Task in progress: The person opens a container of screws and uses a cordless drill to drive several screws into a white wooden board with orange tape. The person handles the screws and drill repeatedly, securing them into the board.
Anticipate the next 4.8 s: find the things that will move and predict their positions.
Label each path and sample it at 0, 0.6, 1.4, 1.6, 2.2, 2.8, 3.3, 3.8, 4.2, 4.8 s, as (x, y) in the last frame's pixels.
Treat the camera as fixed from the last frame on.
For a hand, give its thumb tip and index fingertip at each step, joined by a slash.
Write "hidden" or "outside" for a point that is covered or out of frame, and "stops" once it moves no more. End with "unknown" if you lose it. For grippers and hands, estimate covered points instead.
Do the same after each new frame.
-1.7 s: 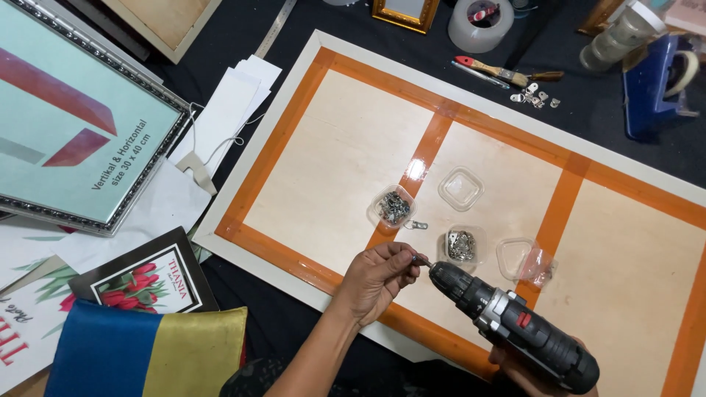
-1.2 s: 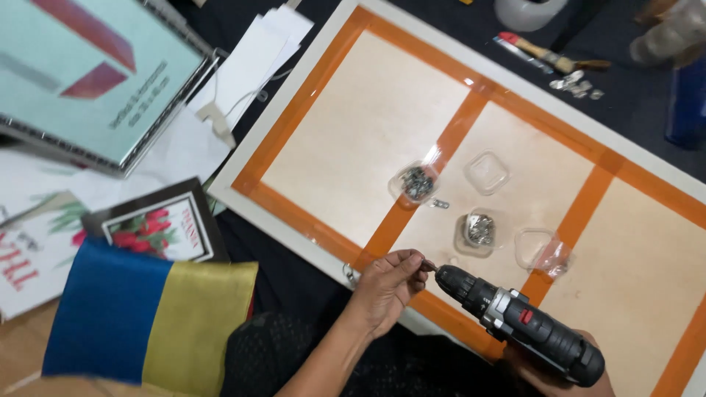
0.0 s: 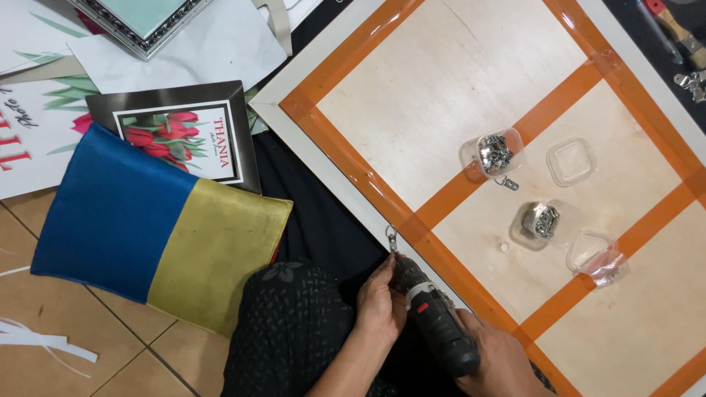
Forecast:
black cordless drill: (435, 315) (424, 316) (427, 317) (427, 317) (425, 317) (425, 314) (423, 313) (421, 310) (477, 332) (534, 336)
left hand: (393, 259)/(397, 252) (393, 256)/(398, 255) (406, 276)/(434, 293) (405, 277)/(435, 292) (405, 275)/(433, 291) (406, 272)/(433, 289) (406, 271)/(431, 288) (369, 268)/(410, 290) (378, 259)/(372, 235) (383, 229)/(380, 236)
right hand: (450, 355)/(444, 316) (438, 353)/(438, 330) (427, 337)/(443, 300) (428, 342)/(433, 307) (429, 341)/(435, 292) (426, 331)/(434, 292) (424, 334)/(435, 282) (428, 345)/(437, 325) (495, 369)/(477, 307) (537, 356)/(549, 317)

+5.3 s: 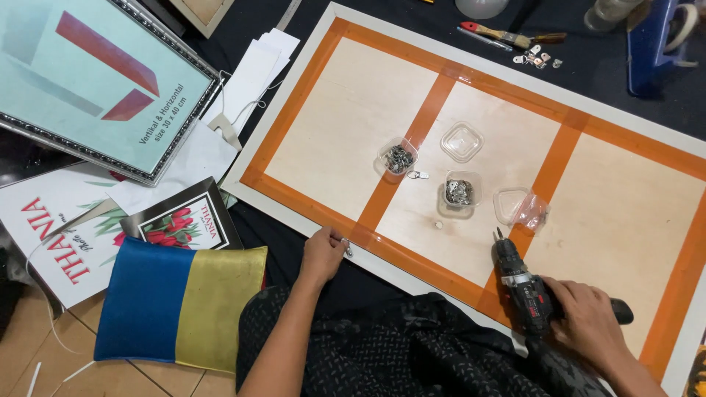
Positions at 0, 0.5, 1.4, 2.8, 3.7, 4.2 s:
black cordless drill: (527, 298) (521, 294) (515, 283) stops
left hand: (345, 242)/(341, 240) (347, 219)/(339, 217) (400, 177)/(388, 151) (398, 147)/(394, 148) (354, 131)/(358, 131) (368, 134)/(373, 139)
right hand: (560, 321)/(544, 277) (555, 322)/(537, 277) (413, 162)/(412, 161) (400, 152)/(400, 148) (461, 196)/(460, 194) (420, 182)/(423, 179)

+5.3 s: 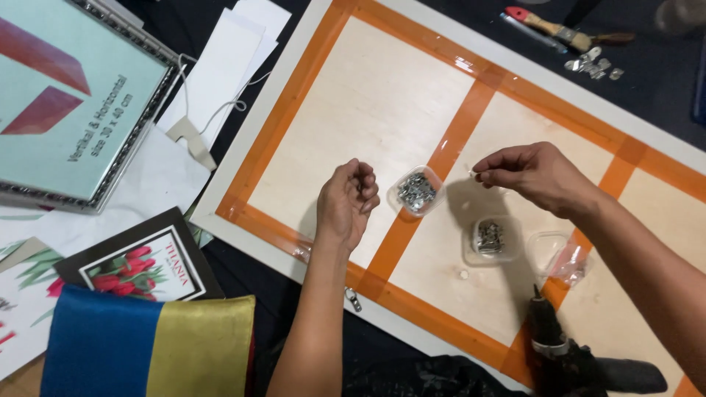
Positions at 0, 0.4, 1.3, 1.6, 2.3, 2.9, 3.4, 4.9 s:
metal D-ring hanger: (473, 173) (490, 138) (498, 61) (503, 57) (499, 61) (503, 60) (507, 58) (500, 59)
left hand: (358, 168)/(371, 173) (486, 147)/(481, 128) (488, 53)/(480, 58) (496, 49)/(483, 54) (487, 53)/(475, 54) (501, 49)/(484, 54) (505, 46)/(484, 52) (546, 310)/(541, 305)
right hand: (483, 180)/(474, 174) (506, 145)/(497, 131) (506, 62)/(507, 58) (512, 60)/(512, 55) (510, 57)/(515, 55) (510, 59)/(517, 56) (512, 55)/(519, 54) (599, 386)/(580, 335)

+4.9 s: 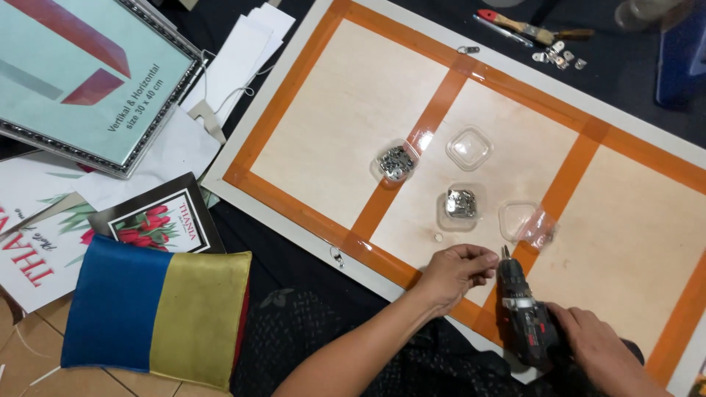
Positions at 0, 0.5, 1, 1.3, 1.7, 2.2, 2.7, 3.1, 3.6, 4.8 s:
black cordless drill: (523, 316) (657, 300) (595, 305) (593, 301) (600, 221) (546, 63) (540, 40) (537, 32) (529, 14) (532, 6)
small metal screw: hidden hidden (496, 239) (493, 235) (510, 159) (479, 65) (478, 61) (477, 61) (472, 60) hidden
left hand: (495, 259)/(493, 257) (484, 244)/(490, 241) (479, 231)/(489, 234) (480, 226)/(488, 228) (502, 152)/(507, 156) (477, 66)/(480, 69) (482, 81)/(478, 64) (482, 80)/(477, 66) (480, 76)/(474, 71) (461, 60)/(460, 57)
right hand: (561, 352)/(545, 305) (655, 341)/(674, 290) (586, 346)/(581, 336) (587, 343)/(583, 329) (586, 260)/(591, 234) (533, 91)/(544, 95) (543, 72)/(542, 68) (543, 62)/(542, 60) (538, 42)/(532, 39) (534, 35)/(548, 39)

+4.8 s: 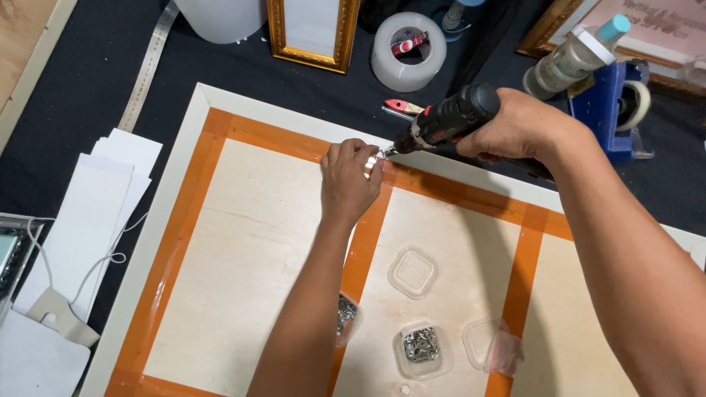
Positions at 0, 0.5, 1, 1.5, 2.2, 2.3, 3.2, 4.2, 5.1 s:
black cordless drill: (447, 119) (445, 113) (452, 115) (448, 117) (445, 115) (444, 116) (444, 116) (439, 122) (534, 353)
left hand: (379, 162)/(376, 153) (378, 160)/(376, 157) (385, 161)/(383, 152) (384, 161)/(385, 152) (379, 160)/(382, 155) (379, 161)/(382, 154) (377, 158)/(383, 150) (379, 160)/(382, 149) (322, 329)/(321, 318)
right hand: (456, 152)/(473, 152) (455, 144)/(468, 148) (462, 146)/(470, 148) (458, 149)/(469, 152) (451, 145)/(461, 144) (451, 146)/(460, 144) (453, 147)/(463, 144) (455, 151)/(469, 137) (539, 391)/(539, 388)

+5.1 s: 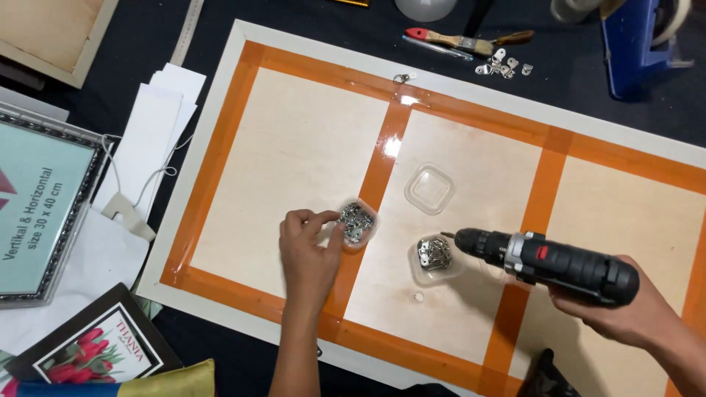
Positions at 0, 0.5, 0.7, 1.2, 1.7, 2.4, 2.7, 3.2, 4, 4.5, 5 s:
black cordless drill: (548, 262) (577, 300) (563, 297) (550, 298) (524, 284) (524, 268) (535, 278) (525, 284) (507, 64) (490, 37) (478, 21)
small metal screw: hidden hidden hidden hidden hidden (332, 217) (369, 246) (392, 255) (419, 88) hidden hidden
left hand: (341, 227)/(340, 218) (338, 222)/(343, 215) (352, 229)/(356, 222) (366, 226)/(365, 223) (371, 219)/(375, 219) (332, 223)/(331, 211) (364, 249)/(369, 236) (384, 259)/(391, 248) (416, 88)/(422, 87) (396, 78)/(420, 74) (395, 84)/(422, 75)
right hand: (551, 296)/(552, 295) (582, 338)/(582, 331) (569, 336)/(574, 331) (558, 338)/(561, 330) (532, 323)/(533, 315) (516, 321)/(510, 307) (527, 322)/(517, 296) (518, 324)/(508, 300) (499, 107)/(508, 108) (488, 73)/(490, 72) (485, 61)/(487, 64)

